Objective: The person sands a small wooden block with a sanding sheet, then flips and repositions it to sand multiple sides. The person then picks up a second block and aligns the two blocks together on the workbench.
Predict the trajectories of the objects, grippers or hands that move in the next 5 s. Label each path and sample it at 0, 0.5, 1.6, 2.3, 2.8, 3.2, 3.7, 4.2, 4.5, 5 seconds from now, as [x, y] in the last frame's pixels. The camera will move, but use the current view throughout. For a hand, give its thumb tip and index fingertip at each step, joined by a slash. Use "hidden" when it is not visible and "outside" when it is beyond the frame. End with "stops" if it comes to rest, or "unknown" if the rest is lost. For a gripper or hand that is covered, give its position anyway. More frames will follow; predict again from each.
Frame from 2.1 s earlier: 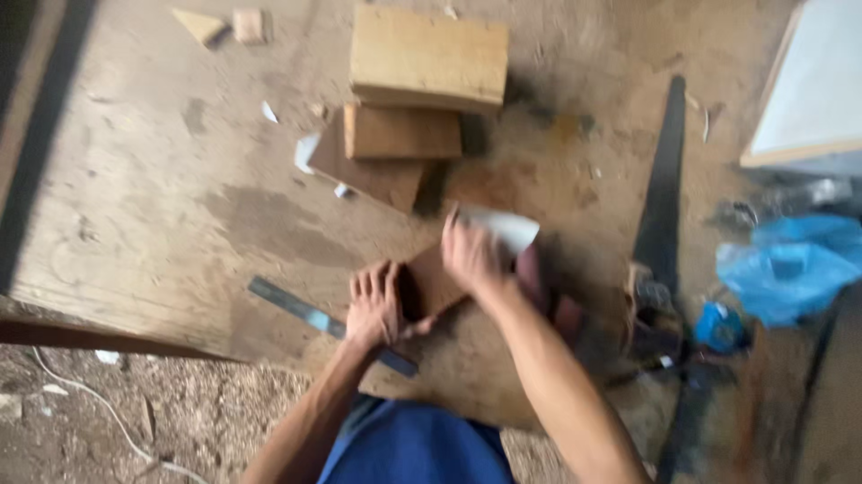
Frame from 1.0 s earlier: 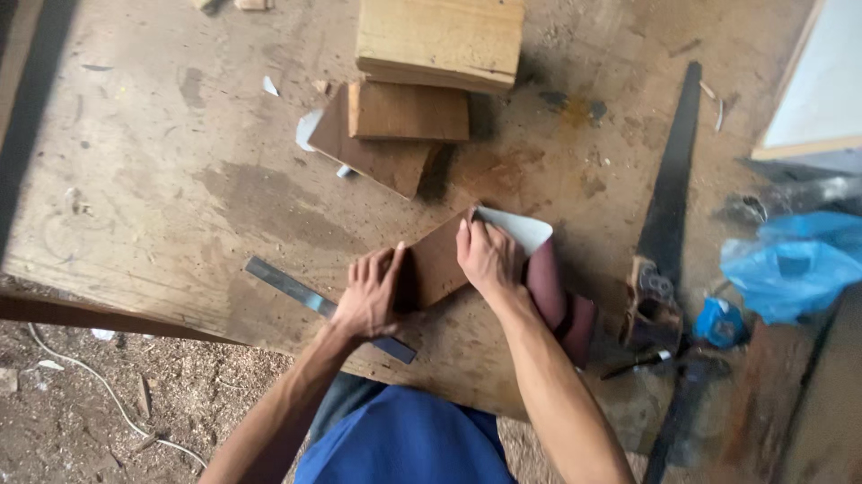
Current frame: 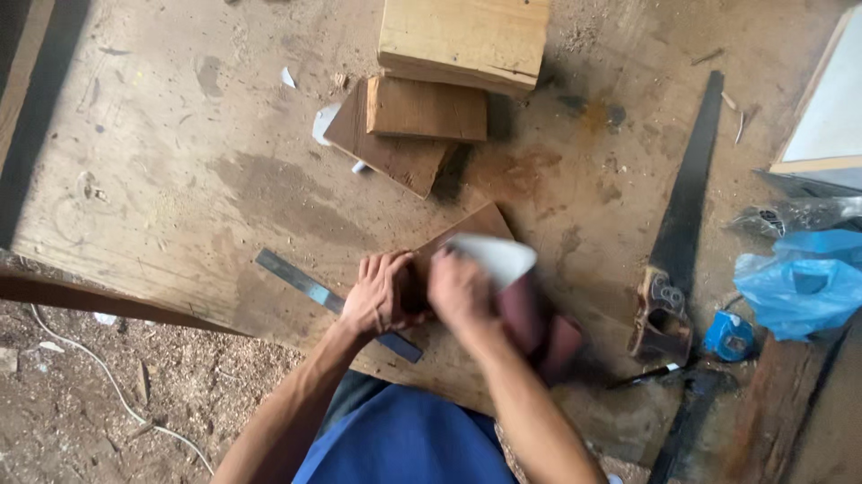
flat brown wooden block: [454, 251] [446, 242] [456, 237] [457, 251] [437, 255] [439, 264] [440, 266] [452, 249] [441, 272] [450, 260]
maroon sandpaper roll: [517, 296] [500, 274] [498, 286] [497, 314] [511, 287] [532, 272] [515, 253] [482, 271] [500, 264] [515, 276]
left hand: [417, 317]/[406, 248] [418, 307]/[402, 250] [420, 315]/[401, 262] stops
right hand: [449, 244]/[451, 258] [428, 233]/[433, 246] [426, 242]/[434, 253] [429, 271]/[433, 283] [438, 264]/[443, 276] [456, 234]/[466, 245] [439, 223]/[445, 241] [426, 228]/[435, 243] [436, 207]/[444, 238] [556, 161]/[559, 175]

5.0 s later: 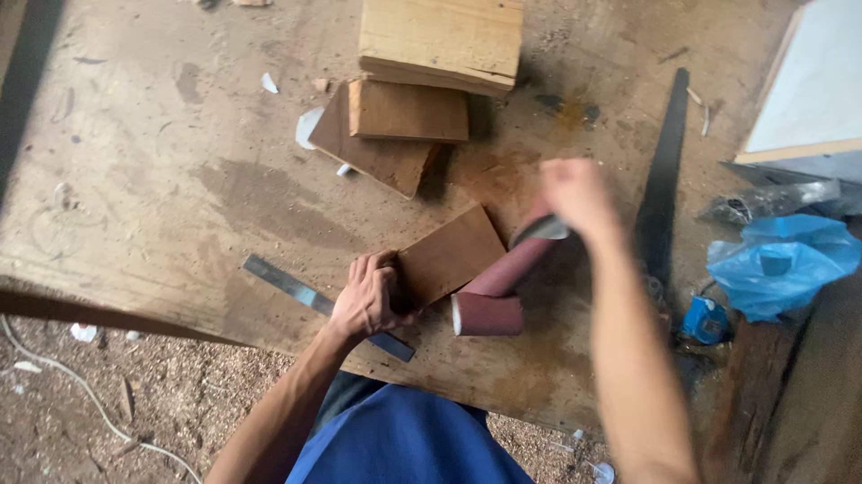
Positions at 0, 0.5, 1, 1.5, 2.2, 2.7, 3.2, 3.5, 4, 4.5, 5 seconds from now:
maroon sandpaper roll: [509, 272] [759, 111] [534, 226] [515, 240] [559, 230] [524, 267] [519, 292] [499, 290] [518, 277] [535, 244] [539, 261]
left hand: [415, 316]/[394, 267] [415, 315]/[392, 271] [414, 316]/[392, 265] [411, 317]/[394, 268] [419, 309]/[396, 263] [414, 308]/[396, 259] [411, 302]/[390, 264] [410, 299]/[399, 259] [411, 312]/[387, 260] stops
right hand: [545, 158]/[547, 171] [740, 150]/[742, 184] [431, 260]/[440, 278] [423, 242]/[432, 261] [460, 206]/[463, 204] [427, 236]/[436, 256] [438, 266]/[443, 252] [414, 263]/[422, 277] [435, 226]/[442, 255] [452, 208]/[460, 204] [459, 197]/[464, 212]

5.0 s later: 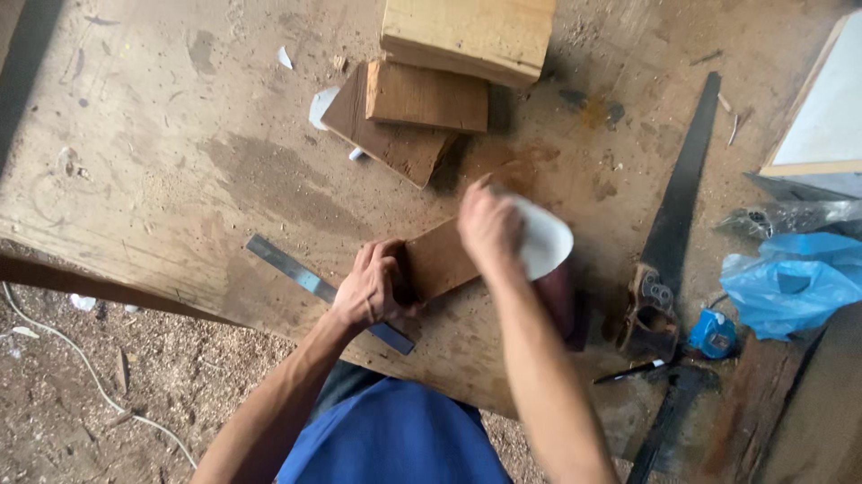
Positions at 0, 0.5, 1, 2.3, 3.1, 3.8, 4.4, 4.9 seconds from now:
flat brown wooden block: [451, 253] [454, 242] [457, 237] [448, 252] [448, 255] [441, 254] [460, 230] [447, 242]
maroon sandpaper roll: [548, 262] [509, 277] [496, 300] [557, 273] [534, 255] [519, 257] [486, 264] [490, 255]
right hand: [471, 190]/[475, 206] [431, 228]/[441, 238] [418, 247]/[426, 267] [481, 199]/[483, 218] [465, 211]/[468, 208] [444, 209]/[452, 232] [403, 229]/[418, 243] [412, 226]/[420, 238]

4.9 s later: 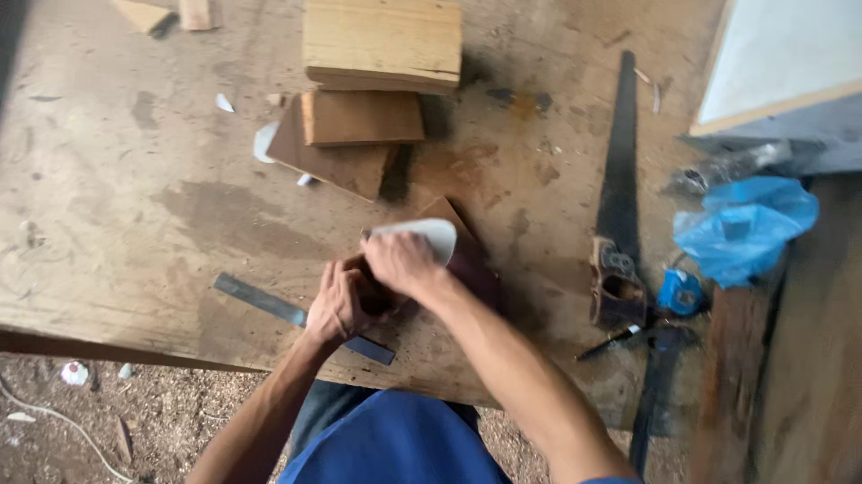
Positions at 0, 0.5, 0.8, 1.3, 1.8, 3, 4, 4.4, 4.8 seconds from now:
flat brown wooden block: [411, 251] [407, 254] [400, 264] [408, 248] [416, 244] [418, 248] [437, 239] [428, 234] [400, 226]
maroon sandpaper roll: [454, 258] [458, 261] [468, 254] [455, 260] [448, 281] [520, 290] [499, 325] stops
left hand: [388, 313]/[359, 269] [388, 315]/[357, 268] [388, 313]/[357, 267] [385, 311]/[367, 267] [384, 308]/[365, 262] [391, 305]/[360, 266] [418, 294]/[382, 251] [402, 283]/[387, 242] [362, 267]/[390, 256]
right hand: [375, 242]/[385, 252] [377, 247]/[382, 260] [398, 228]/[403, 236] [372, 232]/[378, 220] [374, 259]/[374, 251] [472, 222]/[475, 228] [484, 264]/[458, 229] [480, 257]/[470, 218] [490, 250]/[508, 208]

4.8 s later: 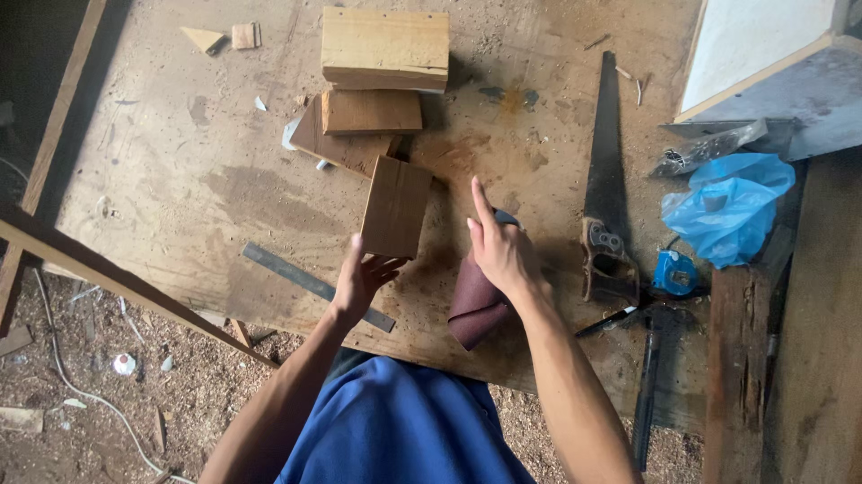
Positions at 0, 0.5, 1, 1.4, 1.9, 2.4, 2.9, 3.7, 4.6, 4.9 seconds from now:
flat brown wooden block: [396, 208] [404, 212] [411, 218] [411, 223] [409, 221] [401, 230] [407, 222] [401, 227] [403, 222] [404, 233]
maroon sandpaper roll: [478, 289] [477, 290] [476, 290] [476, 293] [475, 314] [450, 280] [464, 164] [456, 222] [478, 208] [496, 198]
left hand: [361, 240]/[390, 239] [375, 243]/[384, 251] [380, 244]/[386, 251] [378, 247]/[364, 246] [371, 248]/[361, 247] [374, 249]/[359, 244] [371, 249]/[356, 246] [403, 274]/[360, 237] [416, 281]/[362, 243] [419, 282]/[364, 244]
right hand: [471, 221]/[482, 177] [481, 219]/[495, 174] [485, 217]/[503, 171] [487, 212]/[505, 164] [456, 232]/[442, 228] [410, 168]/[420, 172] [420, 109]/[392, 8] [419, 260]/[417, 255] [396, 253]/[407, 241] [404, 195]/[422, 212]

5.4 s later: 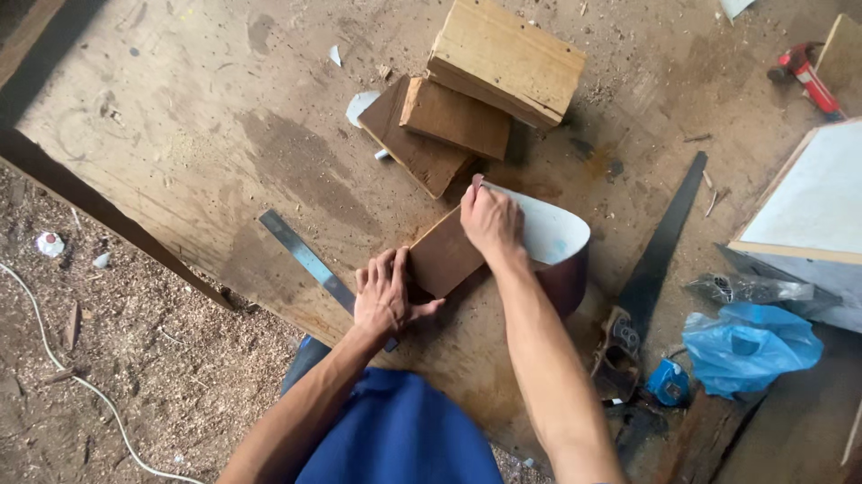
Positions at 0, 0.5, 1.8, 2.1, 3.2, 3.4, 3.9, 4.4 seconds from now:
flat brown wooden block: [451, 250] [451, 250] [461, 251] [464, 250] [471, 245] [468, 257] [455, 259] [452, 264]
maroon sandpaper roll: [551, 245] [546, 262] [563, 326] [566, 330] [571, 306] stops
left hand: [442, 311]/[403, 249] [443, 312]/[403, 249] [439, 307]/[408, 245] [441, 308]/[408, 245] [423, 287]/[409, 253] stops
right hand: [465, 196]/[464, 218] [477, 204]/[475, 225] [557, 296]/[580, 297] [570, 316]/[588, 320] [429, 270]/[443, 247] [421, 216]/[445, 183] [442, 195]/[431, 159] [445, 192]/[449, 146]

